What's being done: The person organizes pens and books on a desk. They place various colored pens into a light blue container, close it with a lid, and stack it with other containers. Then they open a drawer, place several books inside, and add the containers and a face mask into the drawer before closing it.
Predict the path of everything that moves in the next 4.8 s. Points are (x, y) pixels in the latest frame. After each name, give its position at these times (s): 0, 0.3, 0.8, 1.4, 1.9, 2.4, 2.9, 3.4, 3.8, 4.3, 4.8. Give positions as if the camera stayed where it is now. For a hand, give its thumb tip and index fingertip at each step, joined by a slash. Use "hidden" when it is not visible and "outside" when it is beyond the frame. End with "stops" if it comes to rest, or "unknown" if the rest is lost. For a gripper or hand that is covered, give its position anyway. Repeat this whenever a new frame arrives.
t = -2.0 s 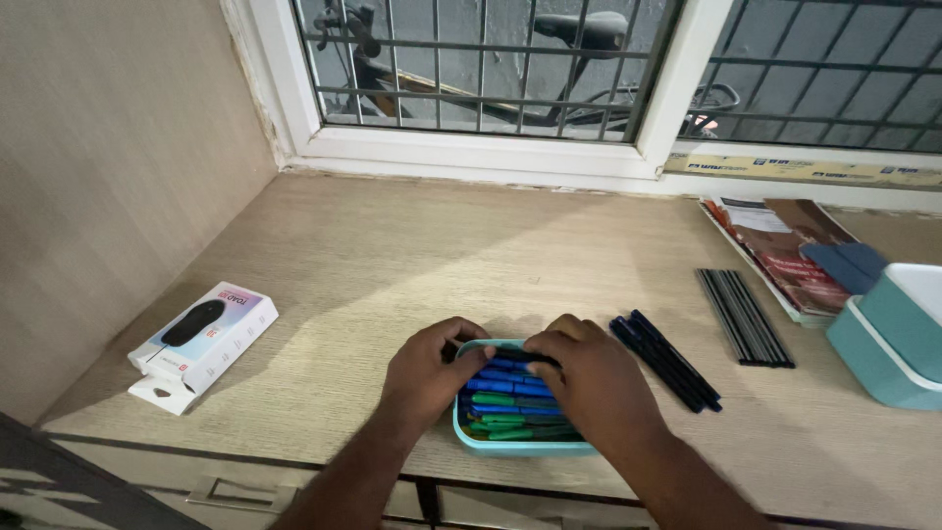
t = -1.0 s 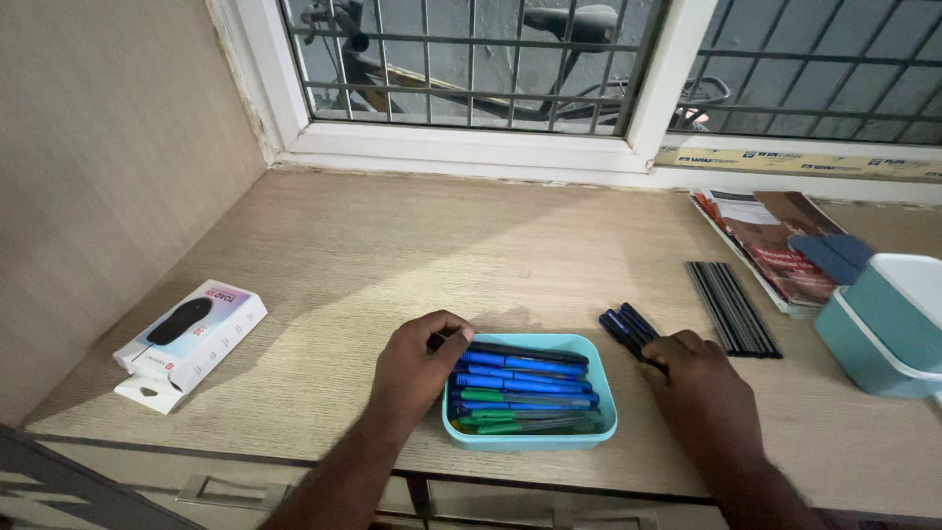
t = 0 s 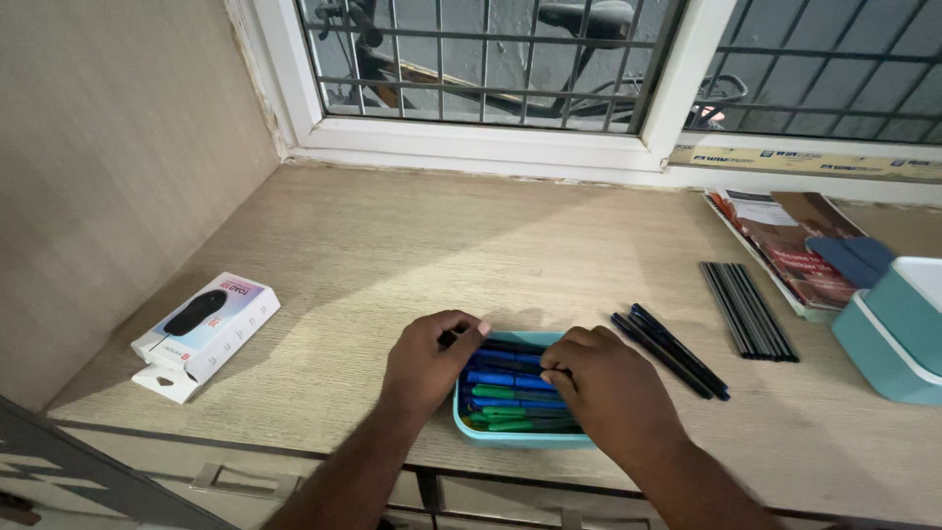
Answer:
dark blue-capped pen: (520, 362) (514, 359) (538, 365) (538, 365) hidden hidden hidden hidden hidden hidden hidden
dark blue-capped pen: (661, 355) (661, 355) (653, 348) (660, 348) (526, 369) (522, 363) (531, 367) (531, 367) (531, 367) (531, 367) hidden
dark blue-capped pen: (676, 355) (676, 355) (676, 355) (676, 355) (676, 355) (676, 355) (676, 355) (697, 344) (689, 369) (627, 371) (528, 385)
right hand: (543, 379)/(545, 367) (536, 368)/(540, 361) (659, 362)/(662, 353) (669, 369)/(676, 359) (548, 383)/(547, 368) (545, 381)/(545, 366) (655, 370)/(653, 353) (678, 364)/(683, 347) (679, 383)/(686, 373) (630, 386)/(631, 362) (541, 400)/(543, 381)

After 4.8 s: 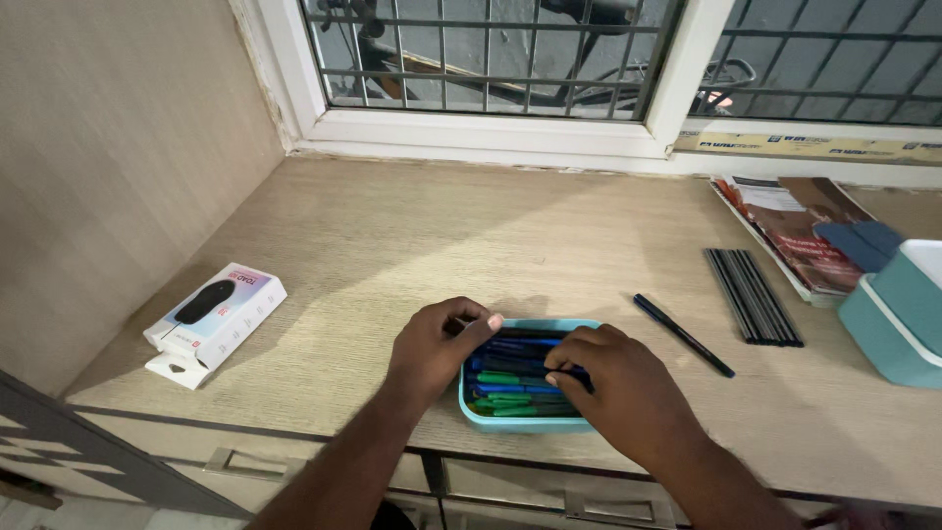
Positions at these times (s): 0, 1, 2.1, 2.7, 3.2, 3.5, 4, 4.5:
dark teal-capped pen: (683, 334) (683, 334) (682, 344) (576, 355) (541, 386) (511, 387) hidden hidden
large light blue container: (536, 378) (536, 378) (536, 378) (536, 378) (536, 378) (536, 378) (535, 379) (558, 372)
left hand: (501, 319)/(491, 325) (496, 322)/(486, 328) (489, 319)/(484, 322) (487, 314)/(486, 319) (485, 317)/(484, 318) (473, 307)/(482, 308) (494, 349)/(506, 315) (555, 349)/(519, 305)
right hand: (546, 382)/(548, 364) (598, 351)/(598, 331) (697, 368)/(702, 369) (606, 374)/(604, 359) (571, 391)/(563, 370) (530, 385)/(536, 329) (508, 400)/(524, 338) (592, 376)/(609, 325)

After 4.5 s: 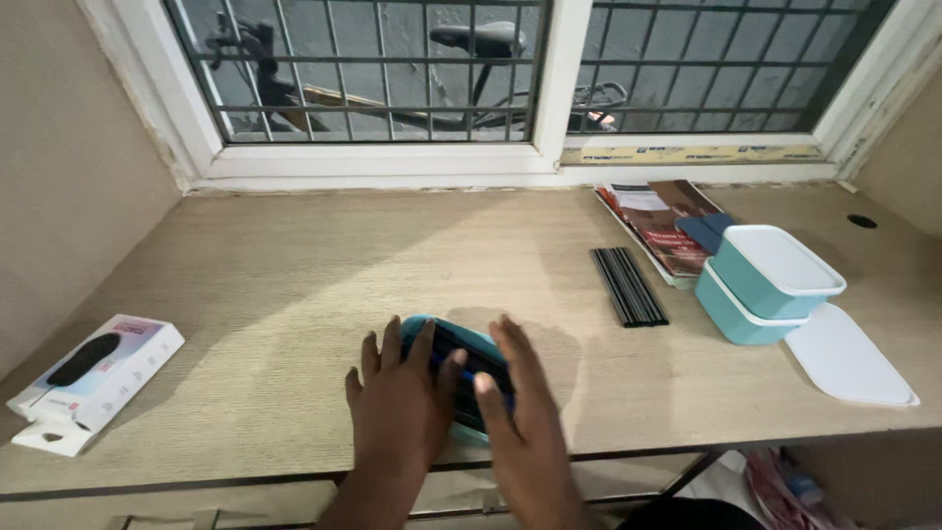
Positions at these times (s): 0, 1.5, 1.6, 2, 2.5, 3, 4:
large light blue container: (456, 380) (474, 377) (476, 379) (473, 380) (461, 398) (472, 401) (474, 384)
large white lid: (848, 356) hidden hidden (541, 354) (461, 363) (473, 374) (471, 360)
left hand: (456, 358)/(422, 322) (439, 342)/(405, 305) (433, 347)/(404, 317) (420, 350)/(403, 320) (412, 341)/(408, 319) (425, 351)/(408, 318) (417, 338)/(414, 297)

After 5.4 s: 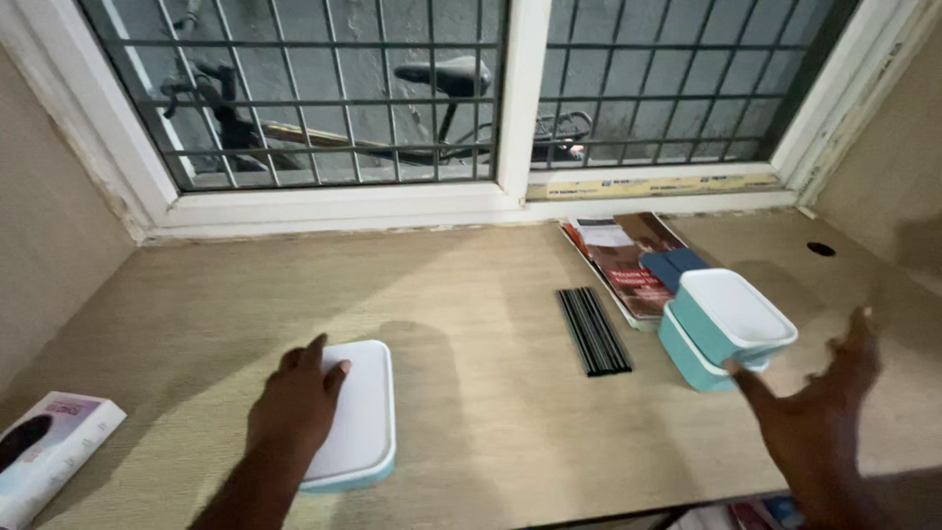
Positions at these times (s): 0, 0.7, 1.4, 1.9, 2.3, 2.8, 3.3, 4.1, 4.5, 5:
large light blue container: (339, 430) (332, 398) stops
large white lid: (340, 411) (330, 383) stops
small blue container with white lid: (732, 317) (731, 318) (471, 352) (482, 327) (500, 333) (485, 341) stops
small blue container with white lid: (706, 358) (705, 359) (463, 396) (425, 386) (432, 380) (422, 371) stops
left hand: (347, 365)/(320, 337) (419, 415)/(379, 359) (407, 406)/(379, 351) (427, 412)/(390, 344) (446, 429)/(429, 366) (430, 428)/(404, 368) (436, 429)/(412, 375) outside/(386, 503) outside outside
right hand: (722, 368)/(846, 308) (697, 362)/(788, 312) (451, 412)/(503, 346) (446, 381)/(509, 332) (472, 381)/(522, 336) (477, 396)/(499, 342) (480, 399)/(500, 341) outside outside outside

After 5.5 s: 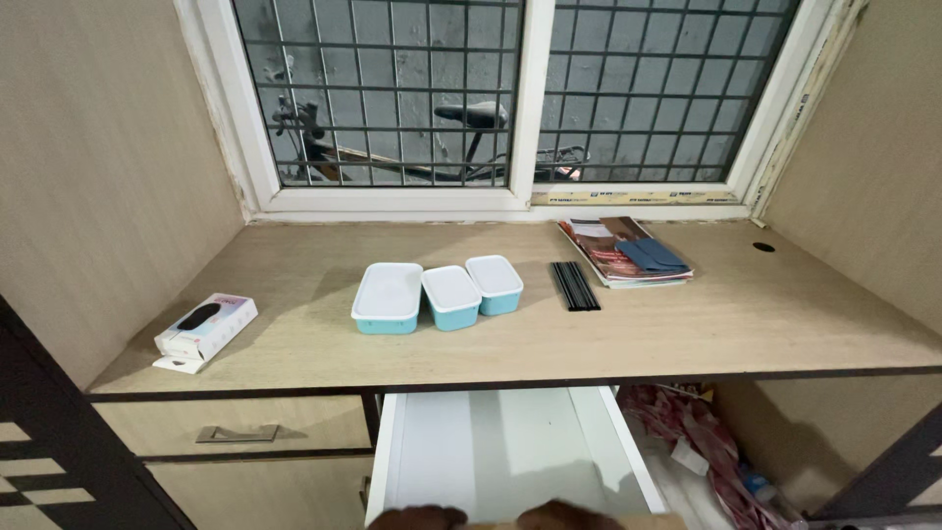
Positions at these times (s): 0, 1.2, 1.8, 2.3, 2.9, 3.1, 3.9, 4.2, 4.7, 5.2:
blue cloth face mask: (651, 255) (651, 255) (639, 241) (702, 263) (736, 305) stops
wooden drawer with white interior: (508, 464) outside stops
red-brown health insurance brochure: (623, 249) (623, 249) (623, 249) (623, 249) (623, 249) (618, 243) (629, 248) (635, 250) (696, 258) (605, 385)
orange and navy physics book: hidden hidden hidden hidden hidden hidden hidden hidden (629, 264) (511, 356)
stack of spiral notebooks: (627, 281) (627, 281) (627, 281) (627, 281) (627, 281) (627, 281) (630, 283) (636, 287) (681, 294) (521, 410)
left hand: outside/(462, 503) (544, 405)/(547, 358) (546, 384)/(542, 362) (541, 382)/(541, 360) (543, 384)/(545, 360) (545, 377)/(545, 356) (548, 379)/(548, 356) (547, 379)/(548, 357) (563, 389)/(556, 345) (521, 383)/(538, 379)
right hand: (545, 524)/(539, 485) (636, 309)/(637, 286) (632, 264)/(646, 244) (728, 286)/(723, 271) (725, 278)/(721, 267) (662, 265)/(684, 262) (659, 275)/(672, 280) (666, 273)/(674, 276) (737, 279)/(735, 282) (665, 413)/(668, 385)

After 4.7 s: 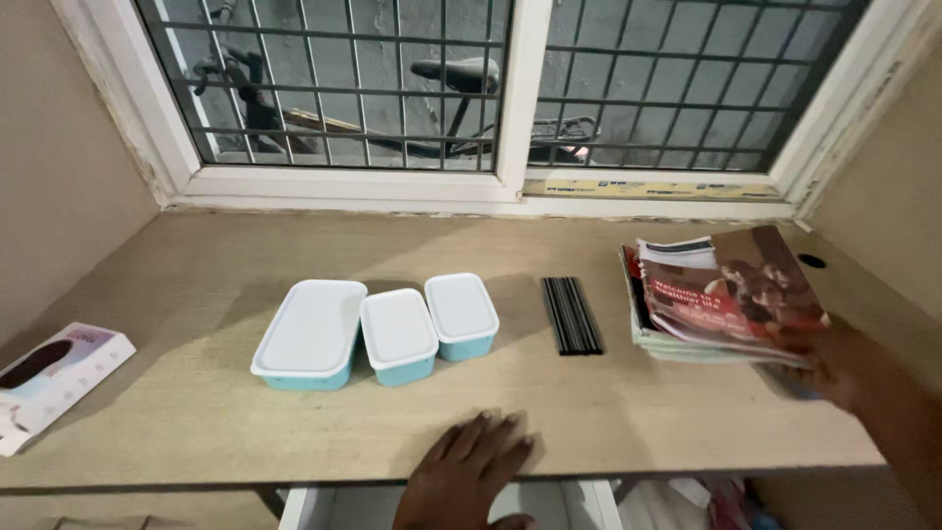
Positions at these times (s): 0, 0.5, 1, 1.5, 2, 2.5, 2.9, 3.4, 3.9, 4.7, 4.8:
red-brown health insurance brochure: (729, 291) outside outside outside outside outside outside outside outside stops
orange and navy physics book: (636, 287) (454, 466) outside outside outside outside outside outside outside outside outside
stack of spiral notebooks: (706, 346) outside outside outside outside outside outside outside outside outside outside
left hand: (531, 513)/(526, 438) outside/(492, 512) outside outside outside outside outside outside outside outside outside
right hand: (782, 324)/(777, 323) outside/(688, 512) outside outside outside outside outside outside outside outside outside

